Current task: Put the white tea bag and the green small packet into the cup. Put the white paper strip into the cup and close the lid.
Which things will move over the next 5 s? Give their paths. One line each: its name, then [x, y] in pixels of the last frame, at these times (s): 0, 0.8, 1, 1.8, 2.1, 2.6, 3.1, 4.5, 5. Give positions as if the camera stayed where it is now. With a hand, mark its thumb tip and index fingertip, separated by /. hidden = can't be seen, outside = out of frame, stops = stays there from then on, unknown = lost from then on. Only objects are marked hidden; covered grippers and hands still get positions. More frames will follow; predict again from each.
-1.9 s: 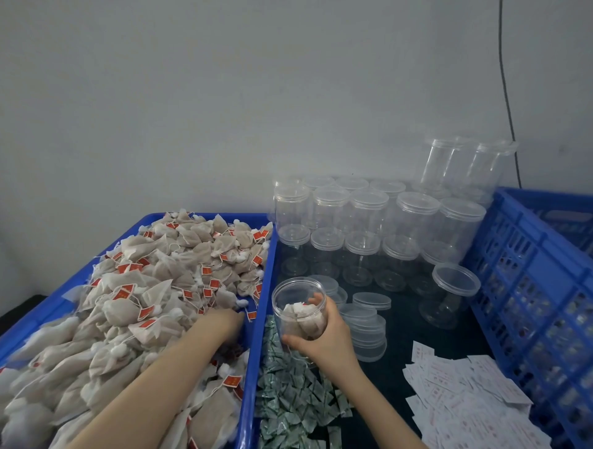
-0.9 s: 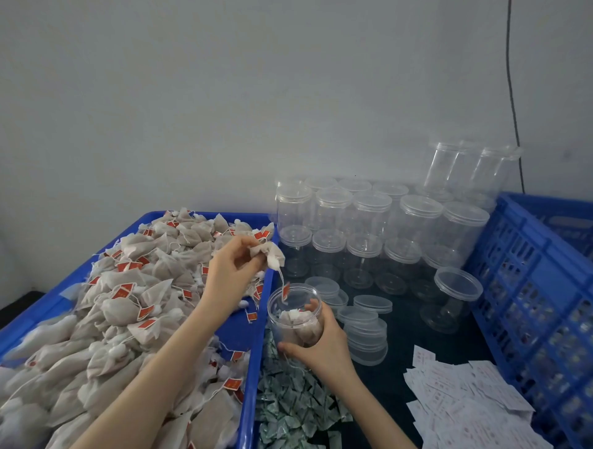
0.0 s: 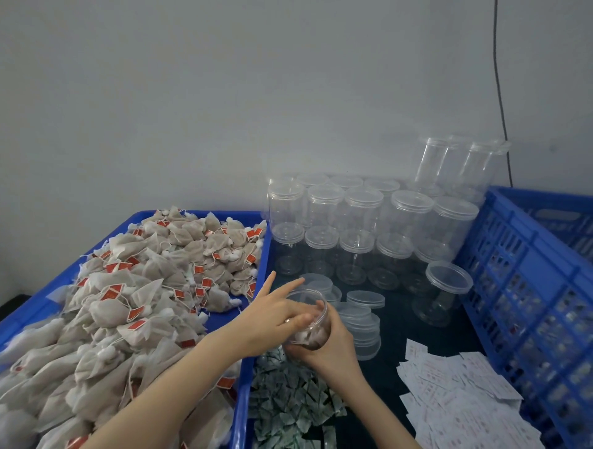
clear plastic jar: [307, 324] [357, 345] [380, 355] [370, 347] [369, 347] [369, 347] [373, 351] [455, 335] [464, 338]
white tea bag with red tag: [307, 324] [360, 335] [383, 349] [374, 344] [374, 345] [374, 345] hidden hidden hidden
small green packet: hidden hidden hidden hidden [310, 329] [353, 298] [381, 343] [453, 332] [461, 335]
left hand: [318, 311]/[328, 309] [311, 298]/[324, 293] [310, 323]/[316, 316] [302, 326]/[304, 322] [308, 319]/[307, 318] [348, 292]/[345, 290] [367, 335]/[372, 339] [431, 371]/[428, 367] [424, 400]/[425, 389]
right hand: [281, 352]/[306, 302] [331, 369]/[362, 325] [348, 378]/[391, 336] [344, 367]/[381, 333] [344, 367]/[383, 335] [343, 366]/[383, 333] [346, 366]/[383, 333] [421, 353]/[469, 319] [429, 357]/[475, 322]

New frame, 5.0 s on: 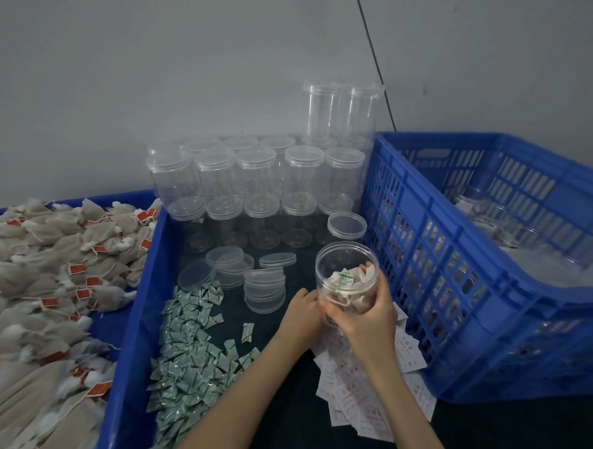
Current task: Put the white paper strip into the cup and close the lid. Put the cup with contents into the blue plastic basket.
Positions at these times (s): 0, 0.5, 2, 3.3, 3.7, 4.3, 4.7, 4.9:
clear plastic jar: [347, 280] [357, 273] [289, 289] [396, 152] [516, 140] [445, 187] [424, 176] [426, 174]
small green packet: [345, 277] [355, 269] hidden hidden hidden hidden hidden hidden
white printed paper slip: [321, 341] [317, 291] [276, 285] [369, 147] [488, 131] hidden hidden hidden
left hand: [330, 341]/[329, 331] [310, 290]/[315, 289] [298, 314]/[281, 259] [304, 307]/[306, 288] [314, 306]/[319, 289] stops
right hand: [317, 304]/[358, 262] [325, 298]/[366, 256] [270, 320]/[310, 257] [394, 142]/[385, 102] [521, 119]/[526, 96] [435, 193]/[433, 165] [413, 183]/[416, 156] [414, 185]/[420, 153]

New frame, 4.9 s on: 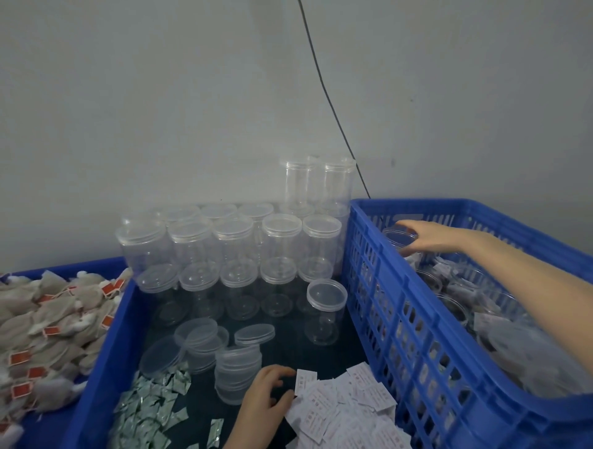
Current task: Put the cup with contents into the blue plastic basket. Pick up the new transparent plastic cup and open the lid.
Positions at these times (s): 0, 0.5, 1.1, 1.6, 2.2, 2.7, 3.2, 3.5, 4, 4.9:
clear plastic jar: [400, 244] [396, 239] [375, 220] stops
clear plastic jar: [324, 314] [324, 314] [324, 314] [324, 314] [324, 314] [324, 314] [324, 314] [321, 314] [251, 309] [248, 308]
clear round jar lid: [327, 294] [327, 294] [327, 294] [327, 294] [327, 294] [327, 294] [327, 294] [325, 294] [251, 274] [245, 277]
left hand: [292, 391]/[298, 375] [290, 393]/[296, 377] [286, 389]/[289, 372] [285, 345]/[291, 331] [261, 284]/[264, 268] [200, 245]/[184, 218] [193, 249]/[180, 224] [194, 242]/[181, 216] [257, 295]/[254, 241] [263, 287]/[220, 256]
right hand: [390, 254]/[394, 221] [383, 250]/[396, 217] [372, 215]/[383, 211] [368, 227]/[382, 207] [325, 200]/[328, 175] [231, 287]/[230, 274] [306, 314]/[331, 286] [308, 310]/[332, 287] [237, 299]/[247, 260] [216, 311]/[255, 278]

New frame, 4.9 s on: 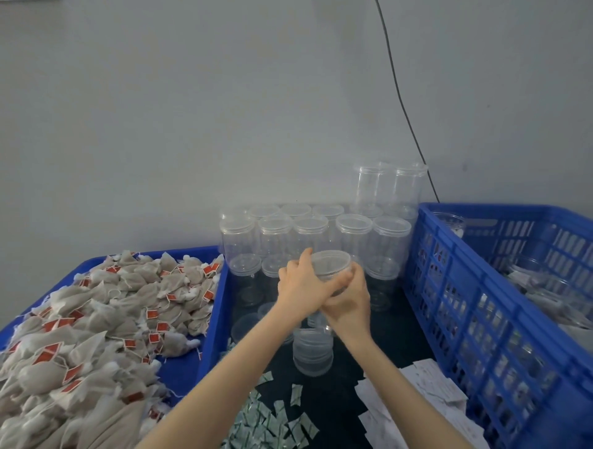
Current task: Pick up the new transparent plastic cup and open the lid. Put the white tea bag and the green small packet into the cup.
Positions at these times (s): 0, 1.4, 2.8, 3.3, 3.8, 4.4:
clear plastic jar: [329, 292] [339, 309] [303, 333] [261, 354] [247, 363] [244, 355]
clear round jar lid: [330, 263] [322, 302] [272, 313] stops
white tea bag with red tag: [175, 344] [175, 344] hidden [176, 347] [200, 312] [243, 375]
left hand: [348, 271]/[308, 245] [342, 269]/[326, 276] [260, 283]/[259, 280] [194, 341]/[178, 340] [197, 318]/[195, 322] [225, 315]/[235, 311]
right hand: [307, 288]/[336, 266] [321, 333]/[355, 291] [279, 338]/[308, 294] [236, 366]/[261, 317] [222, 375]/[248, 326] [217, 368]/[244, 319]

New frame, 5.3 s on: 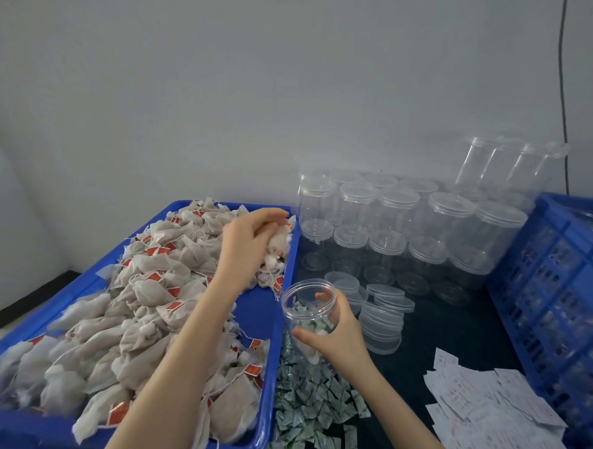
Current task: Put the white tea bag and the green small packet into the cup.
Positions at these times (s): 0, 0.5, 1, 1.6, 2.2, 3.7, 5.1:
clear plastic jar: [311, 321] [316, 318] [318, 325] [316, 334] [312, 340] [319, 339] [326, 329]
white tea bag with red tag: [279, 240] [315, 324] [322, 338] [320, 345] hidden hidden hidden
white tea bag with red tag: hidden hidden [248, 355] [254, 313] [319, 305] [322, 344] hidden
white tea bag with red tag: hidden hidden hidden hidden hidden [319, 286] [327, 335]
left hand: [273, 222]/[288, 213] [319, 268]/[337, 259] [257, 357]/[258, 347] [257, 293]/[253, 297] [319, 290]/[326, 285] [322, 264]/[329, 266] [272, 230]/[277, 223]
right hand: [290, 334]/[315, 288] [295, 328]/[317, 285] [299, 340]/[324, 297] [295, 351]/[322, 303] [291, 351]/[313, 297] [299, 357]/[321, 305] [304, 351]/[332, 298]

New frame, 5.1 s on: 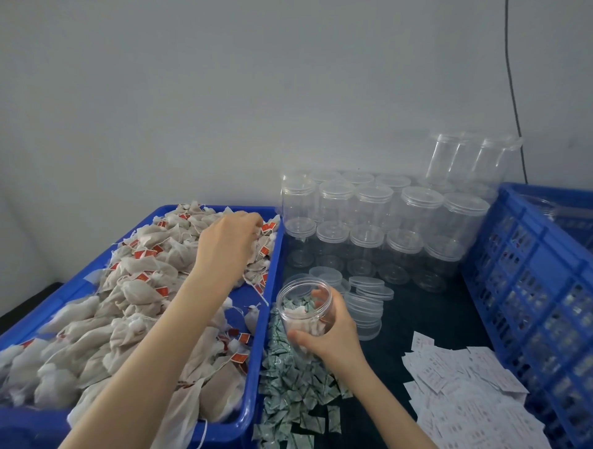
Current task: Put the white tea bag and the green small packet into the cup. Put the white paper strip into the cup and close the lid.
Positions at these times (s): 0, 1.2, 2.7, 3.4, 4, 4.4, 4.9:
clear plastic jar: [307, 317] [335, 315] [402, 329] [465, 325] [477, 330] [480, 328] [468, 327]
white tea bag with red tag: [257, 243] [339, 312] [409, 310] [473, 308] [486, 312] [489, 310] [478, 310]
white printed paper slip: hidden hidden hidden hidden [432, 370] [430, 361] [441, 278]
left hand: [253, 226]/[257, 220] [343, 299]/[347, 310] [395, 277]/[393, 275] [431, 366]/[424, 359] [439, 367]/[429, 366] [442, 363]/[435, 363] [428, 271]/[437, 272]
right hand: [286, 338]/[312, 288] [308, 331]/[335, 285] [374, 334]/[407, 299] [432, 329]/[476, 300] [445, 333]/[490, 301] [447, 331]/[492, 301] [437, 334]/[481, 302]

